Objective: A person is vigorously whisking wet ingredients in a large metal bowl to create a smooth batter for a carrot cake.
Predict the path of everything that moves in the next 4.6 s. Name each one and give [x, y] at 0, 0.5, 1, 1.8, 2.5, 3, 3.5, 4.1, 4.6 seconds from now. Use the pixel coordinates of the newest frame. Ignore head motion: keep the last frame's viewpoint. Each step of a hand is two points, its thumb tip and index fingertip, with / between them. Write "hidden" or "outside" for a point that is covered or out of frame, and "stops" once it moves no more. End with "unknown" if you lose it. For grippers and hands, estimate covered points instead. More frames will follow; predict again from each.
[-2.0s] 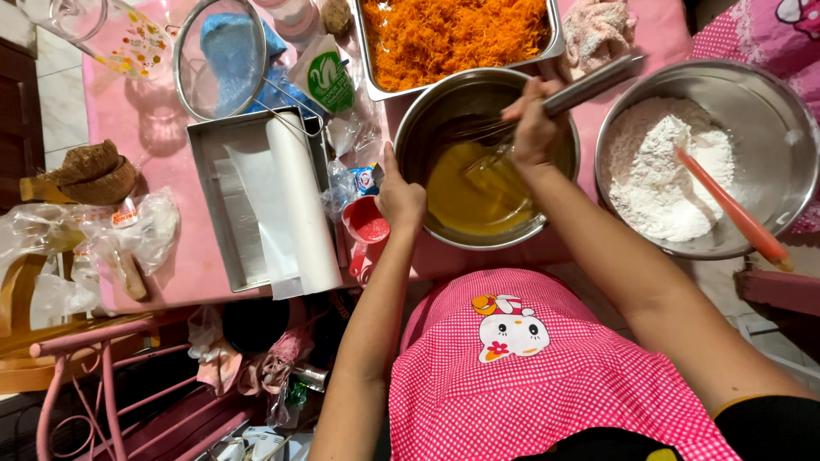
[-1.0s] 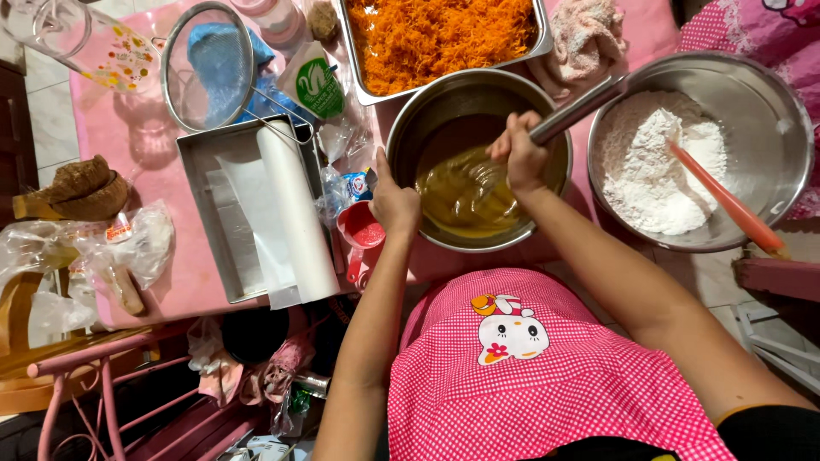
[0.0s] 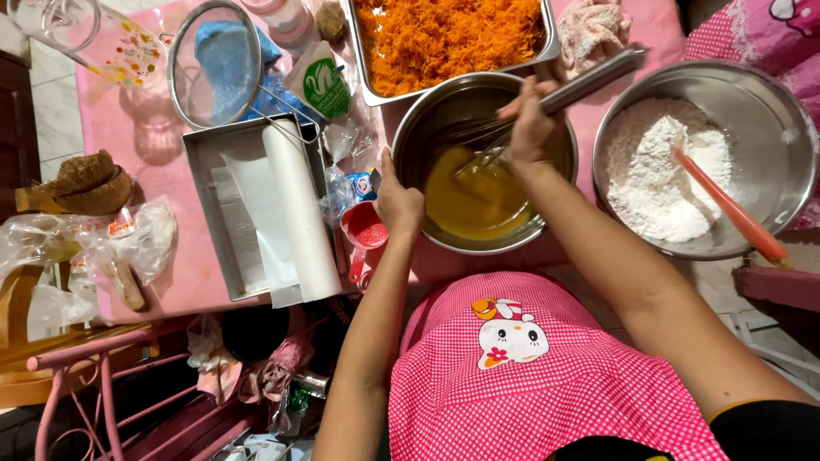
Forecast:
metal balloon whisk: [538, 109] [599, 132] [530, 127] [647, 102] [547, 145] [572, 104] [583, 129] [643, 98] [527, 119]
right hand: [535, 78]/[527, 94] [583, 109]/[588, 127] [513, 100]/[509, 120] [650, 58]/[651, 86] [526, 130]/[529, 141] [570, 73]/[560, 89] [563, 107]/[567, 121] [656, 50]/[650, 76] [523, 84]/[514, 114]

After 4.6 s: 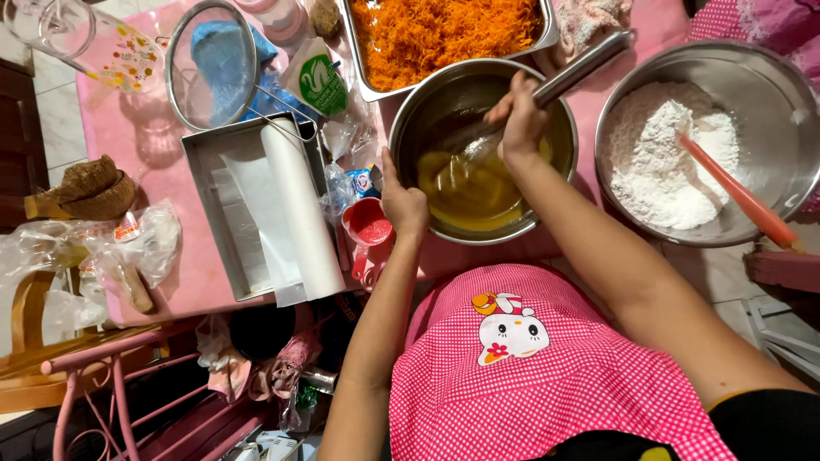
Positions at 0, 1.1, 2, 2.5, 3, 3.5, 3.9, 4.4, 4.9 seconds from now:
metal balloon whisk: [525, 106] [545, 121] [573, 111] [633, 76] [526, 102] [592, 67] [529, 127] [619, 57] [530, 100]
right hand: [520, 70]/[512, 101] [518, 105]/[528, 119] [550, 91]/[557, 111] [646, 31]/[644, 47] [512, 75]/[518, 98] [583, 32]/[577, 48] [507, 104]/[508, 125] [608, 24]/[607, 50] [518, 71]/[520, 91]

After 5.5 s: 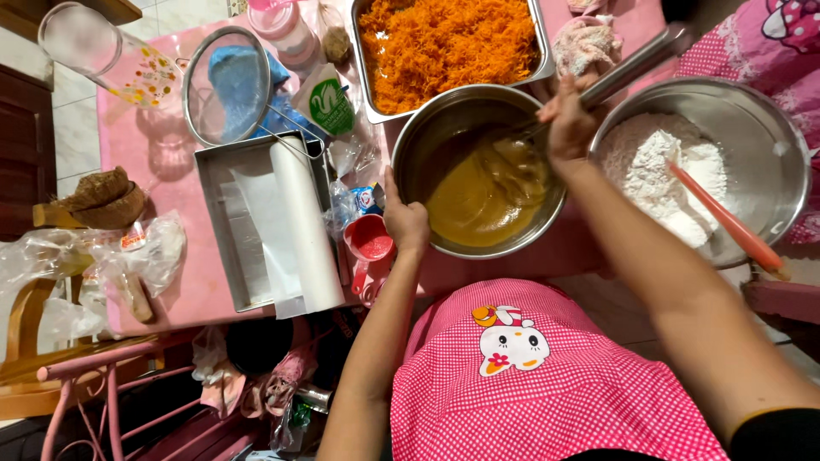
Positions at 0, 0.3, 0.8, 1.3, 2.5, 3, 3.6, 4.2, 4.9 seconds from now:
metal balloon whisk: [579, 102] [517, 151] [594, 123] [532, 112] [584, 207] [584, 199] stops
left hand: [408, 207]/[386, 164] [408, 205]/[387, 163] [410, 205]/[388, 164] [410, 208]/[386, 164] [406, 204]/[381, 173] [413, 202]/[388, 177] [394, 196]/[391, 180] [371, 216]/[370, 207] [415, 195]/[385, 156]
right hand: [569, 74]/[566, 93] [502, 125]/[502, 144] [575, 98]/[579, 116] [520, 83]/[522, 101] [564, 192]/[570, 205] [560, 180]/[564, 196] [570, 170]/[571, 185] [568, 166]/[572, 180] [582, 175]/[572, 186]

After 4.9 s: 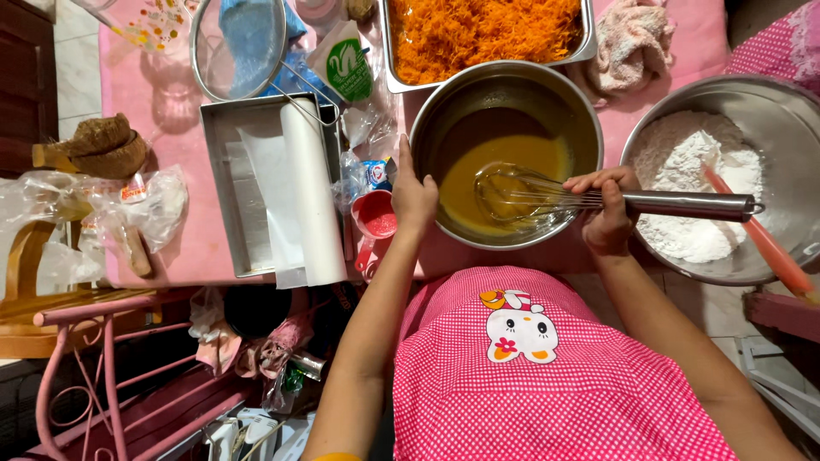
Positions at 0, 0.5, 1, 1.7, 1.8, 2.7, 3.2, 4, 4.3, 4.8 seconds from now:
metal balloon whisk: [609, 200] [615, 183] [623, 183] [603, 122] [585, 129] [563, 160] [628, 116] [648, 121] [583, 109] [563, 152]
right hand: [612, 179]/[599, 189] [647, 161]/[637, 161] [696, 158]/[685, 167] [644, 83]/[638, 98] [624, 90]/[616, 107] [568, 133]/[564, 152] [653, 78]/[644, 96] [660, 93]/[655, 109] [605, 73]/[596, 82] [547, 122]/[544, 147]

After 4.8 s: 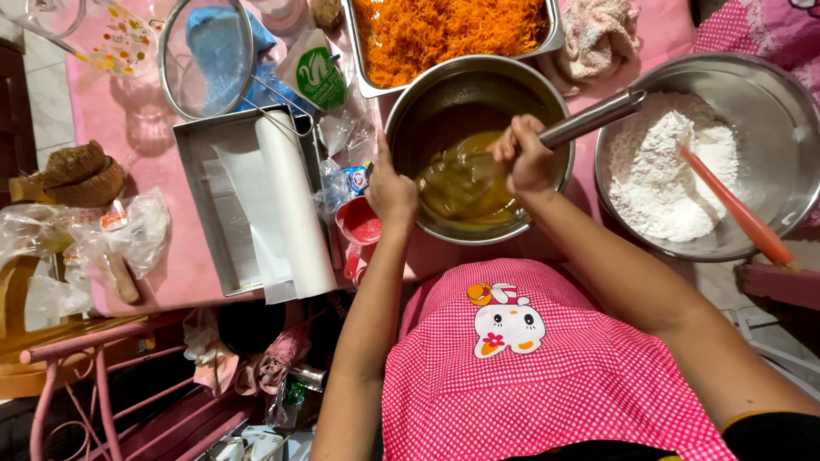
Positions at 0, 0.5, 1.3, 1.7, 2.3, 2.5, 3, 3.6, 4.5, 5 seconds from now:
metal balloon whisk: [536, 143] [594, 86] [636, 87] [522, 116] [586, 94] [544, 126] [611, 110] [541, 131] [625, 83] [530, 129]
right hand: [517, 115]/[516, 140] [596, 50]/[584, 73] [641, 41]/[633, 80] [509, 86]/[507, 112] [587, 61]/[578, 76] [535, 95]/[529, 115] [606, 77]/[601, 97] [517, 110]/[524, 124] [614, 52]/[610, 73] [511, 104]/[510, 124]

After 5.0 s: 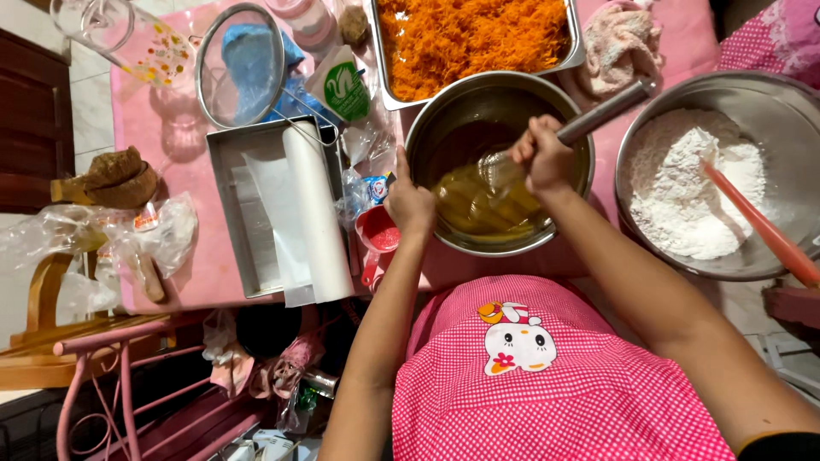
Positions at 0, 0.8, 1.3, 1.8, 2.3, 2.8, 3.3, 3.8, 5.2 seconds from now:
metal balloon whisk: [551, 141] [576, 119] [597, 140] [665, 100] [548, 154] [613, 90] [567, 141] [588, 123] [546, 127]
right hand: [532, 117]/[531, 135] [575, 88]/[568, 107] [586, 114]/[585, 124] [663, 68]/[663, 85] [530, 133]/[534, 151] [616, 54]/[607, 75] [549, 122]/[554, 135] [578, 95]/[576, 114] [546, 94]/[530, 120]

